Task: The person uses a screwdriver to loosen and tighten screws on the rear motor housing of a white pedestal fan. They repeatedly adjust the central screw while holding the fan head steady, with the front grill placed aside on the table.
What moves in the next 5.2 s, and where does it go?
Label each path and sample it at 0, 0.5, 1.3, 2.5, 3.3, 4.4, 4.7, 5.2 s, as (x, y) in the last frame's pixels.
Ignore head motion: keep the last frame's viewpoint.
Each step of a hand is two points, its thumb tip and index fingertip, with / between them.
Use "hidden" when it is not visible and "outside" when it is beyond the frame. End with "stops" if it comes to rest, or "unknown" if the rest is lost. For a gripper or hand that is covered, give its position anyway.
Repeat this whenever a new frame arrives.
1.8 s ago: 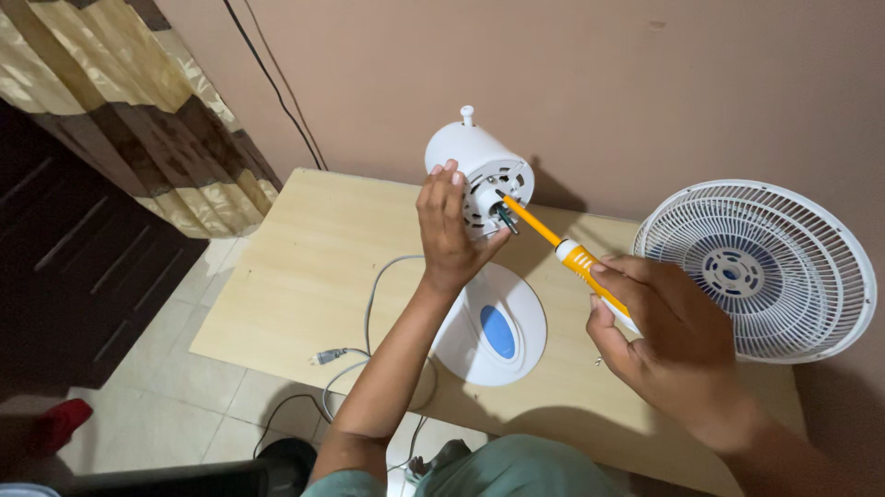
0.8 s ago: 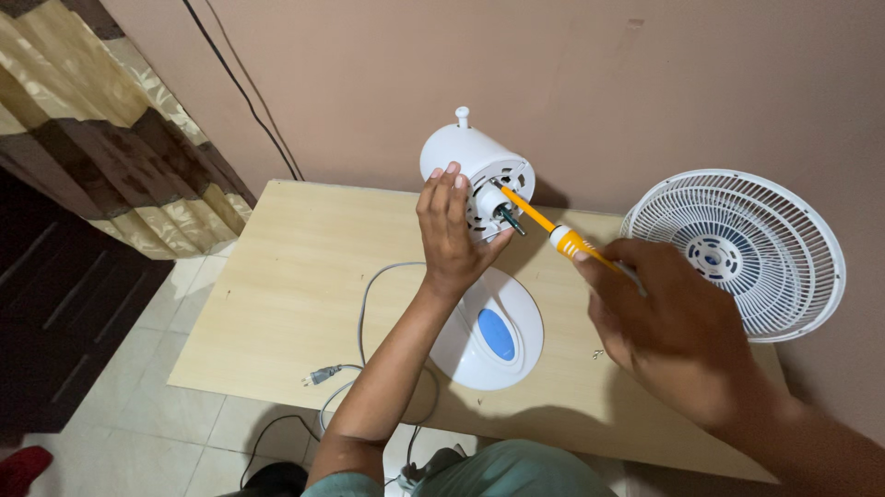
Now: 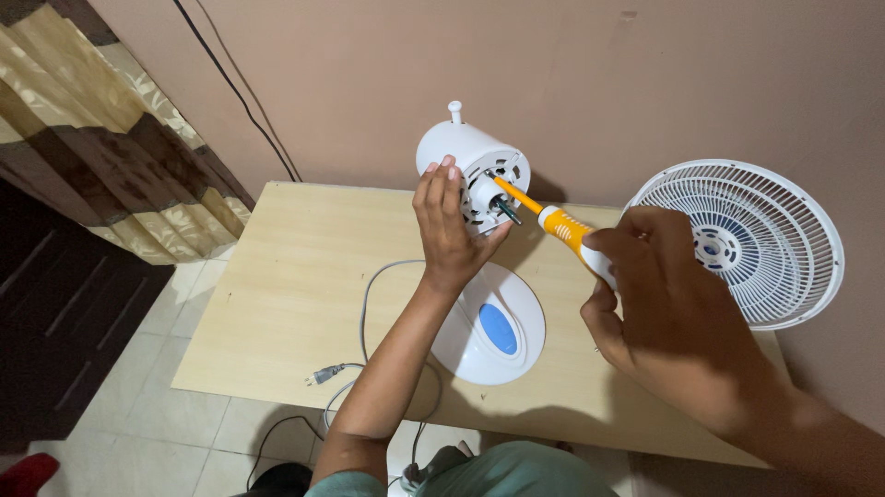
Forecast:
right hand: (603, 293)/(601, 239) (587, 266)/(598, 226) (577, 273)/(620, 219) (599, 247)/(656, 221) (606, 265)/(633, 217) (600, 263)/(653, 222) (590, 266)/(629, 233) (583, 283)/(615, 237)

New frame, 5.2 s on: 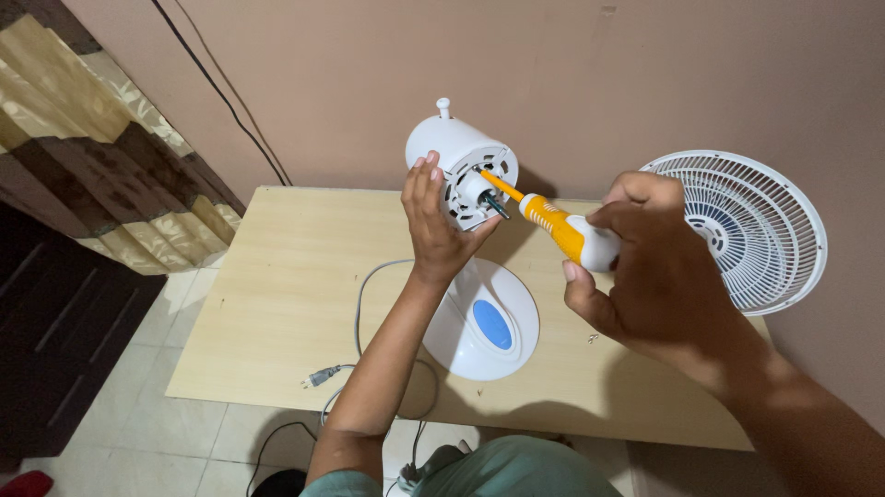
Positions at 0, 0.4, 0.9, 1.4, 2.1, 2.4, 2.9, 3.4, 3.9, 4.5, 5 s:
right hand: (571, 270)/(600, 223) (573, 258)/(570, 230) (564, 264)/(583, 212) (576, 265)/(589, 216) (572, 260)/(586, 215) (564, 252)/(588, 204) (567, 250)/(595, 207) (558, 257)/(584, 215) (561, 268)/(580, 215) (566, 264)/(594, 219) (552, 262)/(584, 201)

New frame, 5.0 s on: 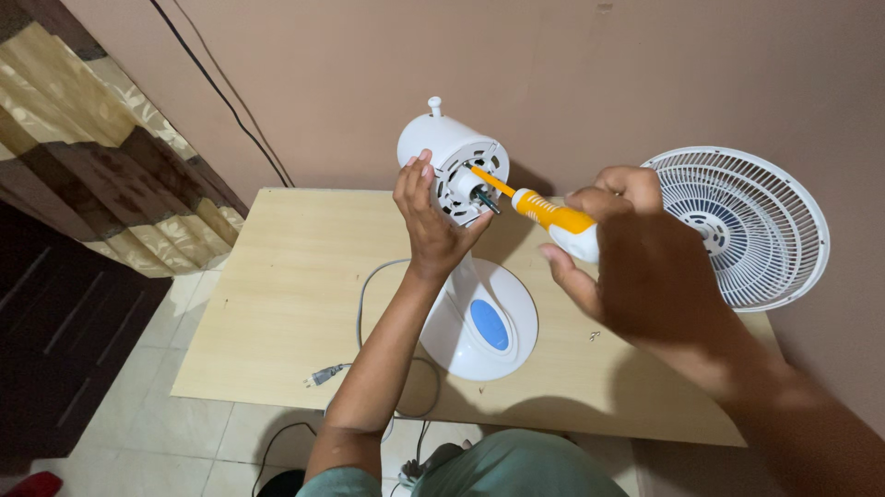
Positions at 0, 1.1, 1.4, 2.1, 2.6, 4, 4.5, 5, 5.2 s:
orange and white screwdriver: (528, 203) (532, 200) (528, 208) (527, 216) (543, 214) (700, 336) (690, 389) (678, 386) (673, 387)
small metal screw: hidden hidden hidden hidden hidden hidden (588, 341) (612, 334) (603, 337)
left hand: (490, 206)/(430, 168) (491, 205)/(429, 169) (492, 207)/(429, 169) (493, 207)/(430, 171) (493, 209)/(435, 173) (584, 336)/(573, 316) (589, 339)/(587, 343) (596, 331)/(605, 331) (588, 334)/(598, 336)
right hand: (548, 261)/(578, 200) (553, 250)/(606, 196) (562, 267)/(596, 231) (559, 253)/(562, 225) (559, 240)/(578, 231) (733, 351)/(722, 360) (721, 404)/(711, 413) (713, 407)/(697, 398) (708, 412)/(694, 397)

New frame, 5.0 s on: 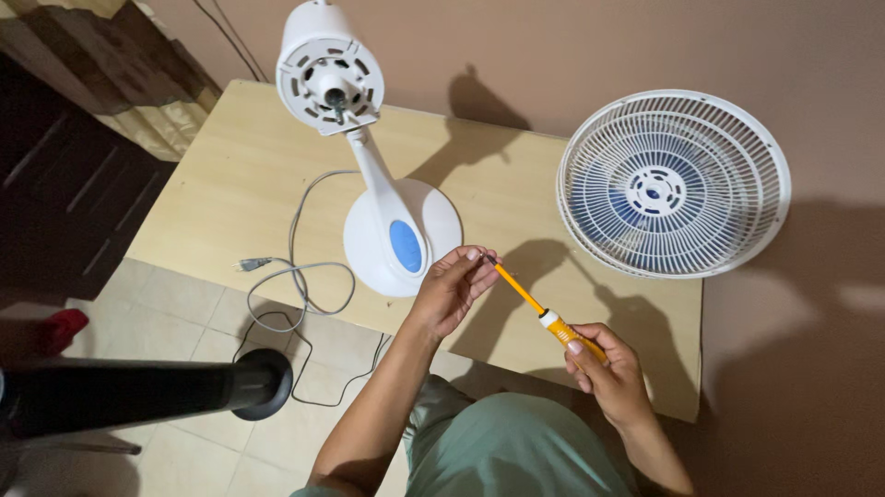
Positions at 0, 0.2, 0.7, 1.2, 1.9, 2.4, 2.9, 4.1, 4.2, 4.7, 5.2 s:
orange and white screwdriver: (550, 320) (540, 320) (507, 312) (470, 275) (368, 144) (358, 133) (351, 123) (400, 125) stops
small metal screw: (488, 258) (471, 259) (435, 251) (404, 198) (350, 78) (357, 79) (294, 52) (319, 60) (322, 61) (308, 58) (320, 56)
left hand: (472, 252)/(483, 254) (457, 253)/(468, 257) (421, 243)/(433, 248) (389, 189)/(406, 195) (348, 90)/(364, 83) (351, 89)/(369, 83) unknown
right hand: (574, 344)/(567, 335) (562, 347)/(558, 332) (524, 341)/(531, 318) (482, 300)/(484, 289) (383, 196)/(395, 160) (371, 186)/(384, 152) (373, 185)/(364, 137) (418, 173)/(441, 143) (433, 149)/(447, 136) (409, 193)/(425, 146) (421, 176)/(455, 152)

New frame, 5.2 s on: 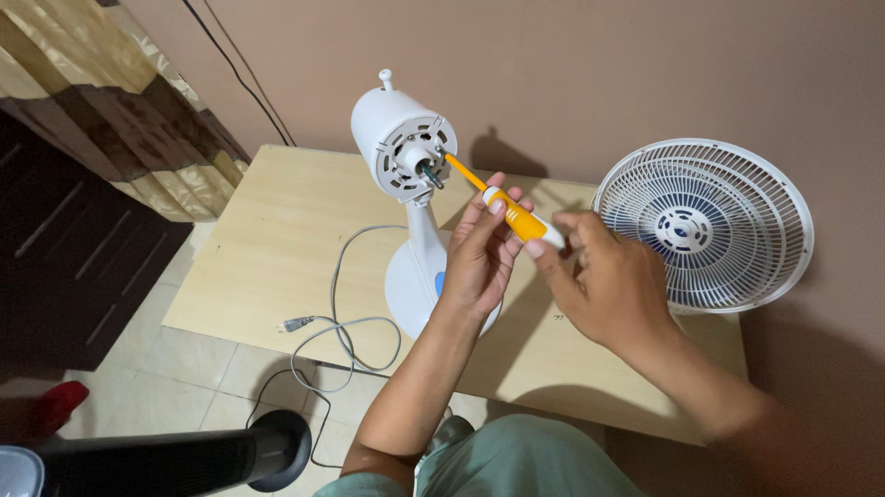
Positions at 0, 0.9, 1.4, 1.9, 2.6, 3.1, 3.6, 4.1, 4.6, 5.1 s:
left hand: (497, 207)/(501, 181) (506, 209)/(506, 189) (492, 200)/(510, 171) (506, 187)/(506, 186) (502, 209)/(507, 173) (492, 209)/(514, 175) (500, 208)/(504, 187) (484, 192)/(514, 178) (499, 210)/(512, 183) (494, 195)/(505, 193)
right hand: (535, 250)/(560, 225) (536, 247)/(555, 226) (534, 247)/(555, 238) (530, 264)/(547, 213) (540, 234)/(562, 234) (525, 258)/(546, 233) (528, 259)/(563, 213) (524, 262)/(550, 242) (545, 241)/(570, 257) (530, 260)/(549, 225)

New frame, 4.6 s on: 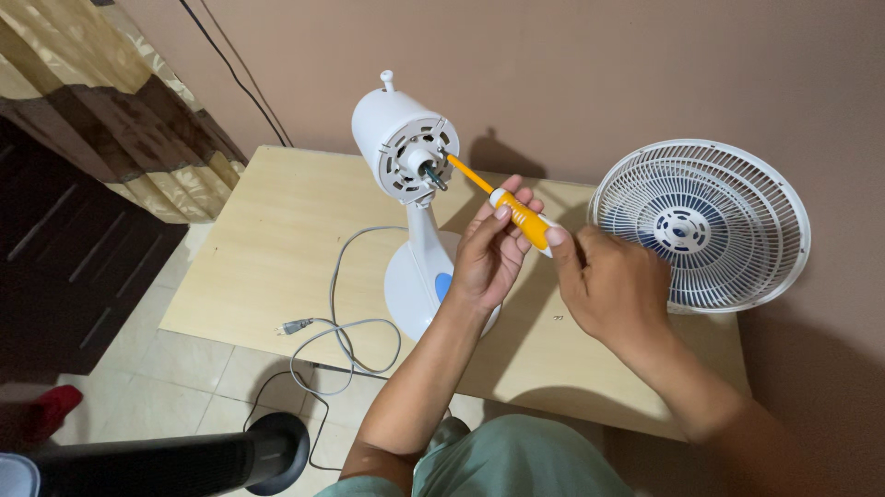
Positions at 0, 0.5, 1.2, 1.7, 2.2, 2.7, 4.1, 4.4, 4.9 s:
orange and white screwdriver: (502, 202) (498, 200) (501, 201) (498, 204) (498, 202) (505, 199) (554, 235) (615, 299) (628, 367)
left hand: (504, 209)/(516, 182) (498, 193)/(510, 192) (496, 211)/(505, 185) (494, 200)/(499, 200) (494, 215)/(510, 183) (504, 199)/(510, 197) (500, 241)/(517, 248) (546, 314)/(544, 298) (553, 314)/(555, 313)
right hand: (552, 239)/(576, 256) (537, 259)/(557, 224) (546, 233)/(568, 246) (532, 263)/(549, 220) (543, 233)/(548, 267) (524, 255)/(535, 198) (577, 259)/(571, 252) (639, 317)/(625, 322) (650, 383)/(637, 384)

